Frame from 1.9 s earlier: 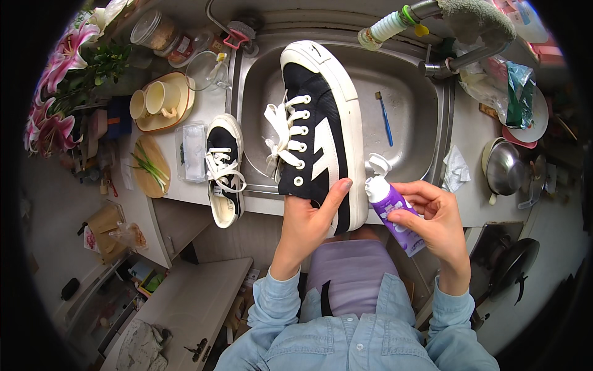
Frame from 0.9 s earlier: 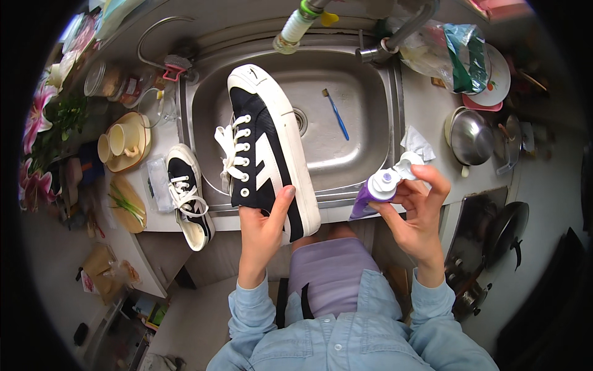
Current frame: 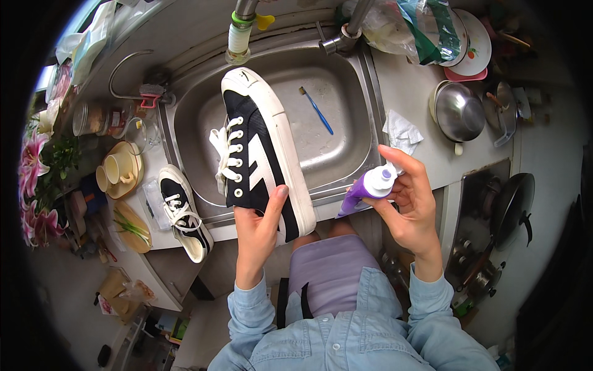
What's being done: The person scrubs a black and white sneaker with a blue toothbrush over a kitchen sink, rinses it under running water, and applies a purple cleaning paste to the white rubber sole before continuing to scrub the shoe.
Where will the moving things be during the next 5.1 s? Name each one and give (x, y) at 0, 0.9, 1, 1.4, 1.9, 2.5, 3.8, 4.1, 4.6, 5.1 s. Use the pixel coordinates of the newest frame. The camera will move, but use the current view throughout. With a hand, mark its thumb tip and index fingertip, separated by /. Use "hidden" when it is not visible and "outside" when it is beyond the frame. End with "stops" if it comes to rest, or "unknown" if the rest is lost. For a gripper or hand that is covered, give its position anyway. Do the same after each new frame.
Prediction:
black and white sneaker: hidden (255, 158) (252, 160) (248, 168) (237, 173) (232, 176) (240, 187) (250, 190) stops
purple cleaning paste tube: (367, 190) (392, 171) (408, 169) (416, 161) stops
blue toothbrush: (317, 110) (317, 110) (317, 110) (317, 110) (317, 110) (317, 110) (315, 109) (322, 106) (298, 209) (300, 218)
right hand: (368, 200)/(379, 151) (396, 169)/(409, 134) (408, 162)/(420, 130) (345, 191)/(340, 160) (294, 238)/(279, 196) (287, 248)/(280, 192) (319, 122)/(325, 110) (326, 116)/(327, 108) (323, 216)/(295, 202) (321, 233)/(296, 212)

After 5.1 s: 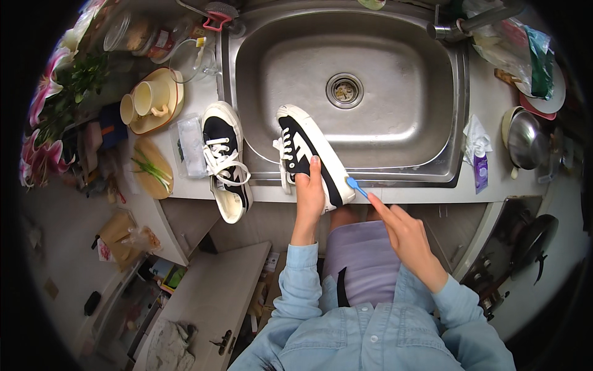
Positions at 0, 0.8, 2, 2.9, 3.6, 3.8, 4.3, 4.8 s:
blue toothbrush: (369, 197) (365, 195) (364, 198) (352, 185) (353, 190) (353, 180) (361, 190) (369, 204)
left hand: (315, 157)/(320, 151) (315, 162)/(326, 160) (315, 161)/(327, 162) (315, 162)/(326, 159) (314, 162)/(325, 159) (315, 161)/(326, 159) (315, 160)/(321, 153) (313, 159)/(323, 155)
right hand: (385, 218)/(371, 190) (383, 221)/(371, 191) (379, 226)/(365, 190) (368, 213)/(354, 178) (370, 218)/(356, 182) (372, 213)/(356, 177) (378, 224)/(368, 191) (382, 231)/(373, 200)

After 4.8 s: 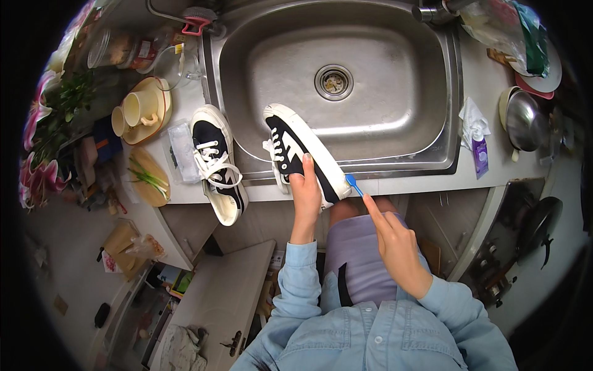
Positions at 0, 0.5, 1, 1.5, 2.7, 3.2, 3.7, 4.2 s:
black and white sneaker: (302, 153) (301, 155) (304, 153) (314, 167) (321, 161) (338, 158) stops
blue toothbrush: (365, 198) (369, 201) (361, 199) (349, 176) (360, 155) (373, 124) (375, 133) (367, 125)
left hand: (305, 155)/(315, 149) (307, 157)/(317, 154) (313, 160)/(321, 156) (325, 179)/(332, 176) (346, 188)/(342, 185) (360, 197)/(349, 178) (334, 176)/(331, 162) (331, 173)/(329, 163)
right hand: (381, 224)/(369, 193) (387, 231)/(372, 199) (379, 225)/(362, 193) (366, 197)/(352, 168) (373, 176)/(364, 147) (382, 148)/(374, 120) (385, 156)/(377, 128) (383, 153)/(372, 125)

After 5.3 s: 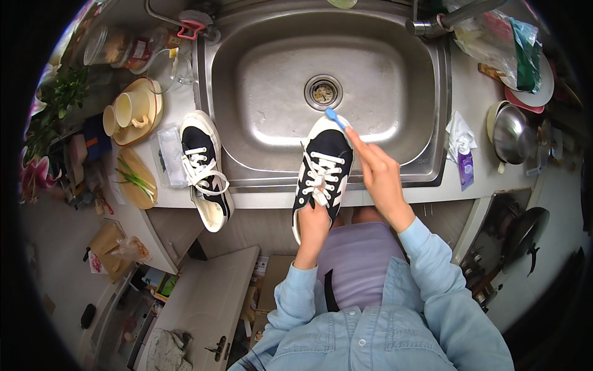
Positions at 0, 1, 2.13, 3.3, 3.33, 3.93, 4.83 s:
black and white sneaker: (324, 173) (322, 189) (324, 196) (325, 196) (324, 197) (325, 196) (321, 193)
blue toothbrush: (349, 131) (378, 169) (400, 178) (385, 171) (391, 173) (398, 176) (392, 182)
left hand: (318, 188)/(316, 178) (324, 208)/(320, 192) (316, 189)/(320, 194) (317, 189)/(321, 192) (317, 189)/(320, 192) (317, 188)/(320, 191) (302, 183)/(304, 181)
right hand: (364, 160)/(352, 132) (394, 188)/(383, 164) (410, 186)/(400, 173) (397, 179)/(386, 168) (402, 179)/(391, 169) (408, 182)/(397, 170) (401, 193)/(396, 177)

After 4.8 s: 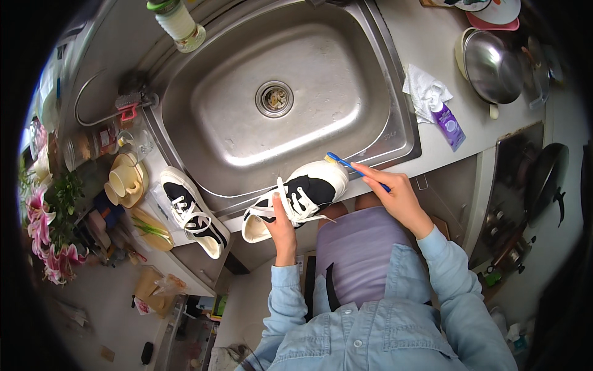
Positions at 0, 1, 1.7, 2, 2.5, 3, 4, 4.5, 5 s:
blue toothbrush: (358, 172) (368, 188) (367, 185) (358, 177) (369, 174) (371, 164) stops
left hand: (274, 196)/(279, 192) (269, 197)/(274, 191) (271, 196)/(277, 191) (275, 197)/(279, 191) (279, 199)/(289, 198) (224, 283)/(232, 263) outside outside (282, 201)/(286, 199)
right hand: (370, 180)/(360, 165) (374, 195)/(368, 178) (372, 192)/(367, 175) (365, 188)/(358, 169) (377, 183)/(369, 166) (379, 174)/(371, 157) (376, 174)/(367, 157) stops

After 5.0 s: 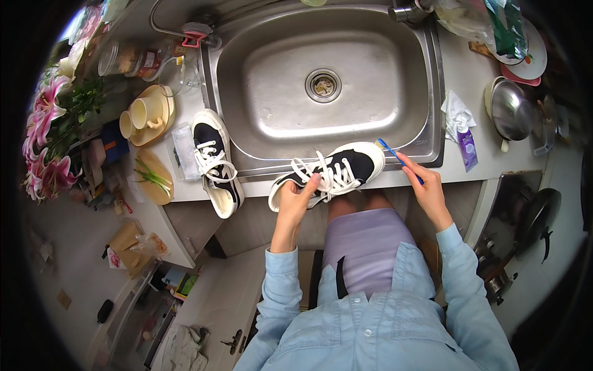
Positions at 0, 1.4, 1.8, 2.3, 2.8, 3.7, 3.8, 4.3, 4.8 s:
black and white sneaker: (328, 175) (311, 151) (310, 146) (313, 150) (315, 147) (312, 153) (311, 160) (308, 144) (317, 135)
blue toothbrush: (401, 160) (355, 110) (322, 151) (350, 125) (337, 146) (367, 113) (382, 94) (379, 89) (367, 94)
left hand: (317, 174)/(315, 176) (348, 162)/(333, 134) (330, 157)/(326, 128) (347, 165)/(339, 138) (328, 156)/(332, 134) (351, 165)/(335, 137) (346, 171)/(331, 144) (314, 161)/(323, 146) (244, 150)/(291, 120)
right hand: (406, 170)/(401, 154) (370, 139)/(359, 102) (352, 176)/(329, 146) (373, 160)/(354, 126) (357, 182)/(342, 148) (393, 133)/(385, 103) (402, 122)/(394, 92) (401, 111)/(394, 86) (388, 117)/(374, 87)

